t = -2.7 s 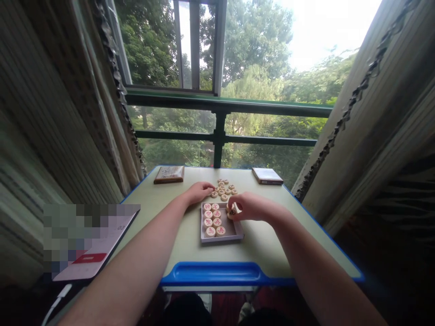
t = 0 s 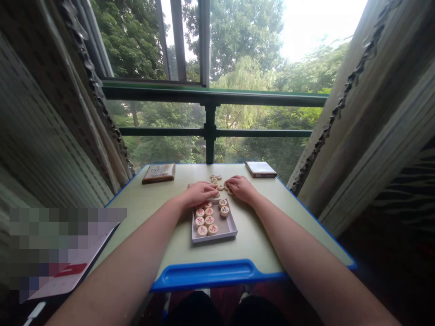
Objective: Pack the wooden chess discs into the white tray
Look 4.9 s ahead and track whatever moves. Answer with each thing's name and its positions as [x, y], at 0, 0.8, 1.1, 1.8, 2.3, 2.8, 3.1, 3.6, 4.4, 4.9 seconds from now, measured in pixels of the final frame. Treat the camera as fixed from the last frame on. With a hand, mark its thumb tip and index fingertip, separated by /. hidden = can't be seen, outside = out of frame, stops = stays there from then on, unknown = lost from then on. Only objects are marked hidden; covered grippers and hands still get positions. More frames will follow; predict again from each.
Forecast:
wooden chess disc with black character: [227, 188] [231, 187] [235, 184] [251, 211] hidden hidden hidden [249, 212] [248, 211] [244, 213]
left hand: [218, 194]/[219, 195] [201, 178]/[201, 183] [196, 178]/[197, 183] [187, 210]/[192, 202] [177, 223]/[184, 210] [178, 217]/[183, 208] [178, 219]/[185, 214] [177, 216]/[184, 209] [185, 186]/[191, 178] [200, 188]/[204, 183]
right hand: [228, 183]/[224, 184] [230, 187]/[230, 185] [235, 180]/[234, 177] [253, 207]/[245, 203] [251, 212]/[248, 208] [252, 211]/[249, 206] [250, 209]/[247, 206] [251, 209]/[248, 204] [251, 211]/[247, 207] [250, 217]/[244, 207]

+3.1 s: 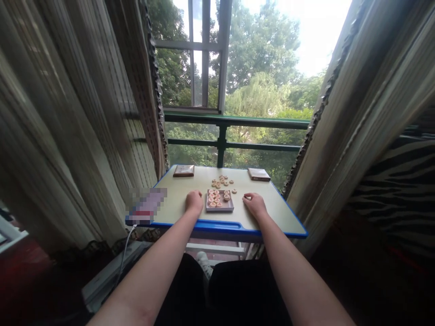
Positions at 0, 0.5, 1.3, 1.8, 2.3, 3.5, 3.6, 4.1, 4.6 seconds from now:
wooden chess disc with black character: hidden [244, 200] [244, 199] [241, 200] [244, 197] [235, 184] [234, 184] [232, 185] hidden
left hand: [198, 198]/[202, 196] [198, 196]/[202, 193] [203, 180]/[207, 174] [212, 183]/[215, 180] [212, 184]/[216, 181] stops
right hand: [245, 197]/[244, 196] [245, 197]/[244, 195] [245, 198]/[243, 196] [244, 201]/[241, 196] [242, 198]/[241, 196] [234, 184]/[232, 184] [234, 185]/[231, 184] [234, 180]/[232, 178] [230, 182]/[228, 180]

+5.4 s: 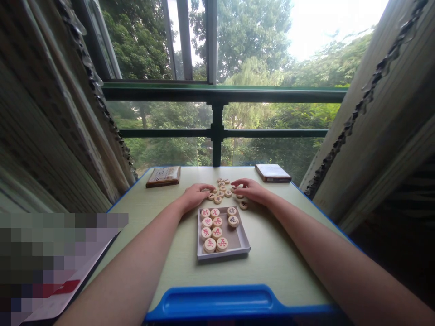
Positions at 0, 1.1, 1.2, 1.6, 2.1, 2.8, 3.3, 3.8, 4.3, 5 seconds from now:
right hand: [234, 190]/[231, 185] [227, 195]/[224, 195] [227, 195]/[225, 195] [225, 197]/[225, 195] [224, 195]/[219, 194] [221, 197]/[215, 200] [221, 194]/[217, 198] [230, 192]/[221, 191] [228, 194]/[226, 192] [225, 181]/[218, 181]

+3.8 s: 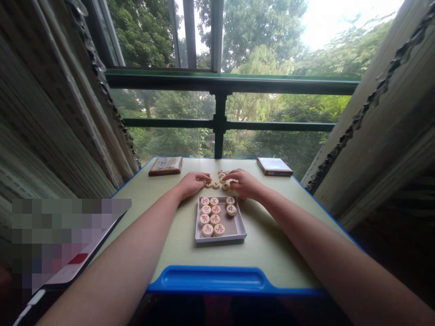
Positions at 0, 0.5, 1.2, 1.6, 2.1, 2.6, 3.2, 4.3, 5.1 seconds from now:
wooden chess disc with black character: hidden hidden [221, 176] [221, 176] [220, 176] [221, 177] [222, 173] [218, 167] [232, 223]
left hand: [208, 184]/[213, 181] [213, 187]/[213, 182] [210, 182]/[213, 180] [209, 182]/[213, 181] [208, 182]/[214, 180] [208, 182]/[216, 179] [211, 183]/[217, 179] [215, 176]/[215, 173] [219, 184]/[222, 182]
right hand: [231, 183]/[222, 181] [229, 185]/[227, 183] [226, 173]/[220, 172] [224, 176]/[219, 175] [220, 175]/[220, 176] [220, 176]/[221, 177] [223, 174]/[218, 172] [217, 169]/[215, 166] [235, 223]/[230, 223]

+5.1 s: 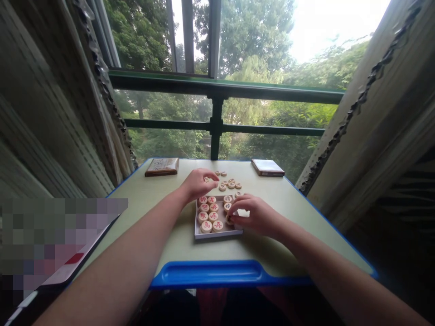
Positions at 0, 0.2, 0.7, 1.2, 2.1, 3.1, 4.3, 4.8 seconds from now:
left hand: [217, 183]/[219, 181] [217, 183]/[220, 183] [216, 184]/[219, 183] [217, 184]/[219, 185] [216, 186]/[219, 186] [223, 209]/[230, 191] [222, 203]/[229, 191] [205, 178]/[211, 175]
right hand: [232, 219]/[228, 219] [232, 219]/[227, 220] [228, 222]/[230, 220] [227, 222]/[230, 219] [227, 221]/[226, 220] [234, 207]/[233, 207] [236, 205]/[233, 206] [242, 192]/[240, 185]

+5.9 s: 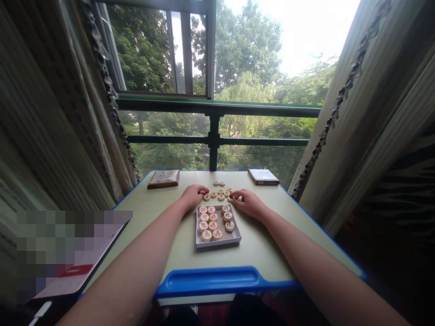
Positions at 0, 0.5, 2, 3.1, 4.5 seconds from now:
round wooden chess disc: [207, 197] [207, 197] [206, 188] [221, 189] hidden
round wooden chess disc: [230, 198] [231, 198] [232, 199] [228, 193] [235, 210]
left hand: [204, 194]/[209, 191] [205, 192]/[206, 189] [209, 188]/[208, 183] [222, 194]/[221, 184] [215, 179]/[213, 183]
right hand: [231, 199]/[229, 196] [232, 199]/[231, 195] [231, 200]/[231, 196] [231, 196]/[228, 185] [235, 211]/[234, 206]

